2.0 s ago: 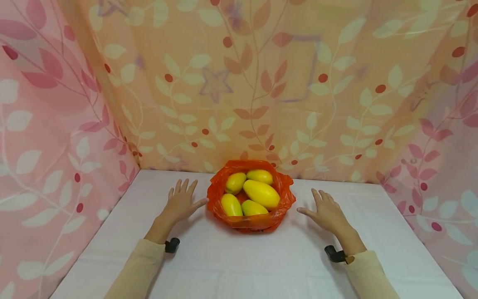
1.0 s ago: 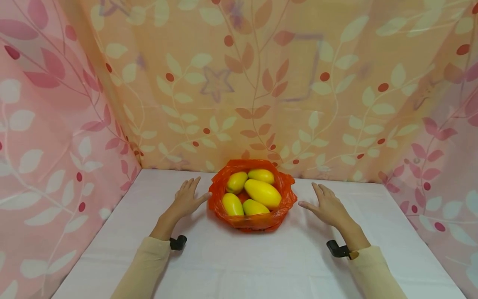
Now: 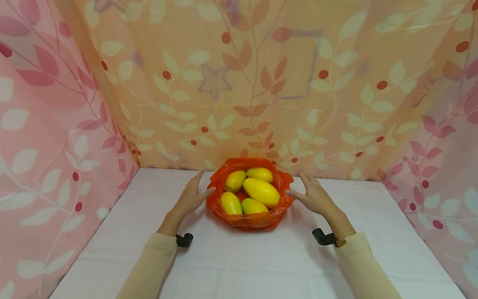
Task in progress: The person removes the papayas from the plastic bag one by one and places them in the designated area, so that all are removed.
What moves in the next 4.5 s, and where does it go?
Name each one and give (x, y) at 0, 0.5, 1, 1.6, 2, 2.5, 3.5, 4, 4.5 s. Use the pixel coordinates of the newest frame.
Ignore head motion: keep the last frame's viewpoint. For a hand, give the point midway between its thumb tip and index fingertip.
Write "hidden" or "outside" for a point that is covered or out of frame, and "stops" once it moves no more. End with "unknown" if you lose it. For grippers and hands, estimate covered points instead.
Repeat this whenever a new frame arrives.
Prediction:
left hand: (207, 179) (214, 178) (219, 176) (222, 177) (225, 179) (225, 184) (220, 180) stops
right hand: (292, 182) (282, 178) (274, 174) (262, 176) (257, 178) (255, 186) stops

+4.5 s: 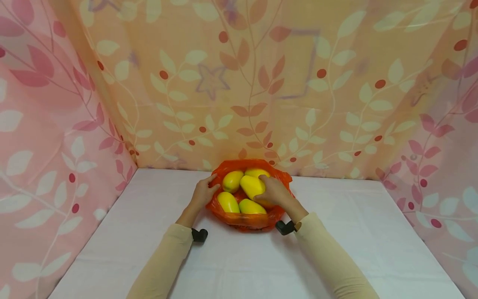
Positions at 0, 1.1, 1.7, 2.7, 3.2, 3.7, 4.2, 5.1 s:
large yellow papaya: (257, 190) (262, 184) (269, 176) (289, 165) (301, 167) (306, 172) (308, 179) (311, 183)
right hand: (256, 188) (261, 181) (267, 172) (289, 162) (302, 163) (306, 168) (309, 174) (310, 178)

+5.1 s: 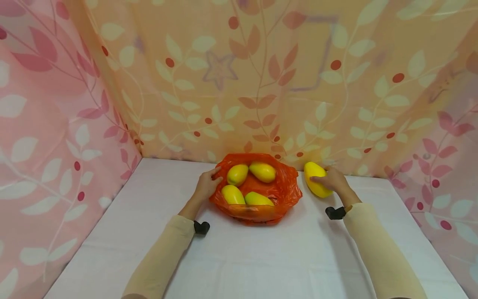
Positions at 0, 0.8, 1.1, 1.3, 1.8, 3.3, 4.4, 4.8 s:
right hand: (317, 174) (318, 172) (320, 166) (317, 162) (303, 160) (257, 180) (253, 199) (254, 202)

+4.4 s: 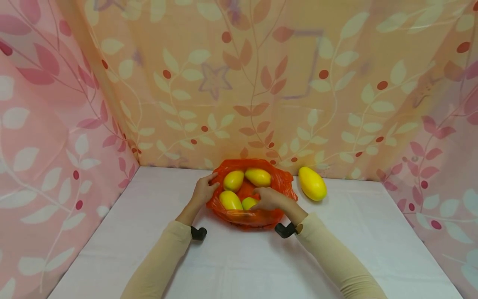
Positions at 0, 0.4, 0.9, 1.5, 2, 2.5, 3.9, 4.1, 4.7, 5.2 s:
greenish-yellow papaya: (255, 208) (255, 208) (255, 206) (259, 198) (264, 191) (271, 184) (290, 172) (294, 171) (303, 168) (311, 166)
right hand: (249, 203) (250, 206) (251, 204) (254, 194) (259, 186) (266, 178) (286, 167) (289, 166) (297, 165) (307, 162)

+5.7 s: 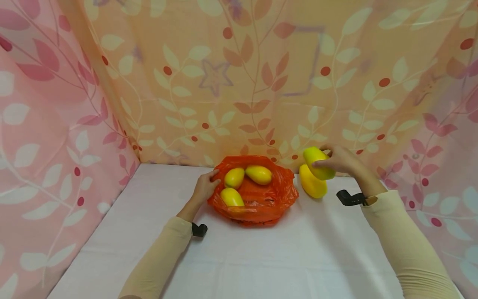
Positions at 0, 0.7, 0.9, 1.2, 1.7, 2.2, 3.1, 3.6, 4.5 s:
greenish-yellow papaya: (319, 163) (326, 164) (328, 164) (330, 165) (334, 168) (337, 171) (337, 175) (337, 178) (335, 182)
right hand: (315, 159) (323, 159) (325, 160) (328, 160) (331, 162) (336, 164) (335, 168) (335, 172) (332, 176)

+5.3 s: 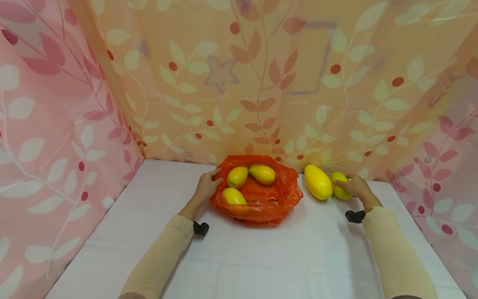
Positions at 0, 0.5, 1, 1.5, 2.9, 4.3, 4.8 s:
right hand: (342, 180) (348, 171) (348, 165) (336, 153) (291, 155) (248, 173) (241, 180)

